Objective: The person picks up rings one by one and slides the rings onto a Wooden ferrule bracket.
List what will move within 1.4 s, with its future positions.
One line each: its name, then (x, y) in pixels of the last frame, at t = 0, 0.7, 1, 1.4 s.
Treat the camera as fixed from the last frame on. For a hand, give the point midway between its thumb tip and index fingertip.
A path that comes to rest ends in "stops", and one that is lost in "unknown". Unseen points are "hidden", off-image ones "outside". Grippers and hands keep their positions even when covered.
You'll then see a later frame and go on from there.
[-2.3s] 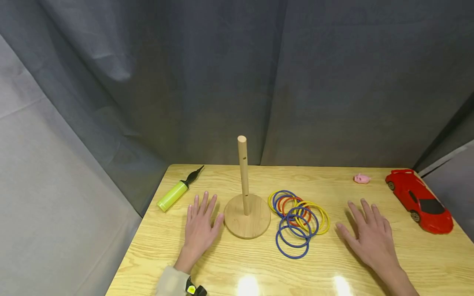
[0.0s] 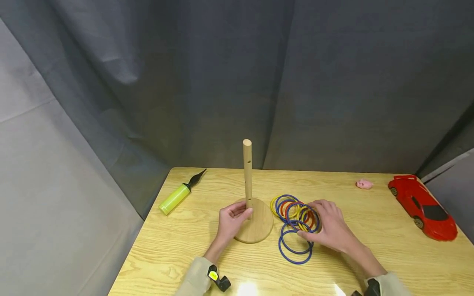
blue plastic ring: (303, 220) (294, 189) (290, 168) (281, 145)
right hand: (308, 217) (300, 190) (296, 170) (287, 147)

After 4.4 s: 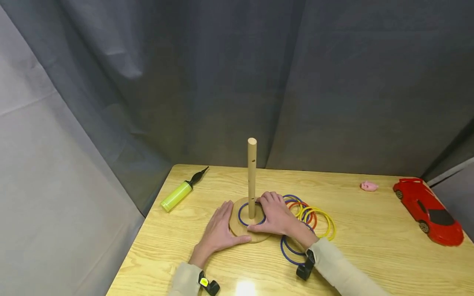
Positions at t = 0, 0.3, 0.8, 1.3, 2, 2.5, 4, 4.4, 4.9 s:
right hand: (259, 212) (258, 213) (259, 212) (272, 222) (295, 232) (304, 236) (306, 239) (307, 236) (301, 227)

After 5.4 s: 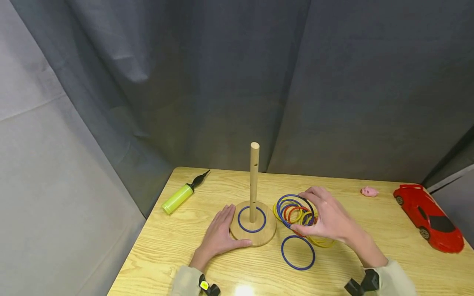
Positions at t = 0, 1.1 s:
blue plastic ring: (295, 211) (291, 165)
right hand: (301, 210) (299, 168)

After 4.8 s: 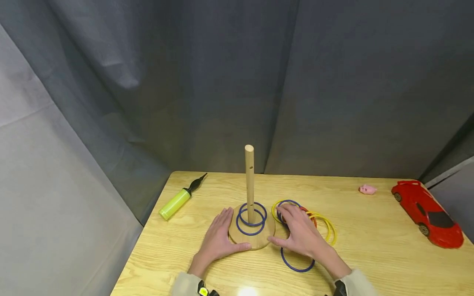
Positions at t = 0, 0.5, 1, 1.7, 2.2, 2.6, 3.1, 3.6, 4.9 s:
blue plastic ring: (298, 255) (298, 255) (297, 254) (292, 260) (292, 261) (293, 263) (293, 264) (293, 257) (287, 172)
right hand: (279, 220) (304, 239) (300, 249) (295, 256) (295, 260) (296, 261) (296, 263) (297, 253) (293, 175)

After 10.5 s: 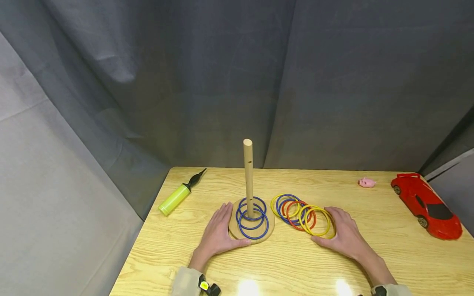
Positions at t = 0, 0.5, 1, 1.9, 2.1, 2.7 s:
yellow plastic ring: (318, 224) (320, 223) (321, 219) (310, 187) (304, 176) (281, 147)
right hand: (323, 221) (324, 222) (323, 217) (313, 186) (307, 176) (285, 150)

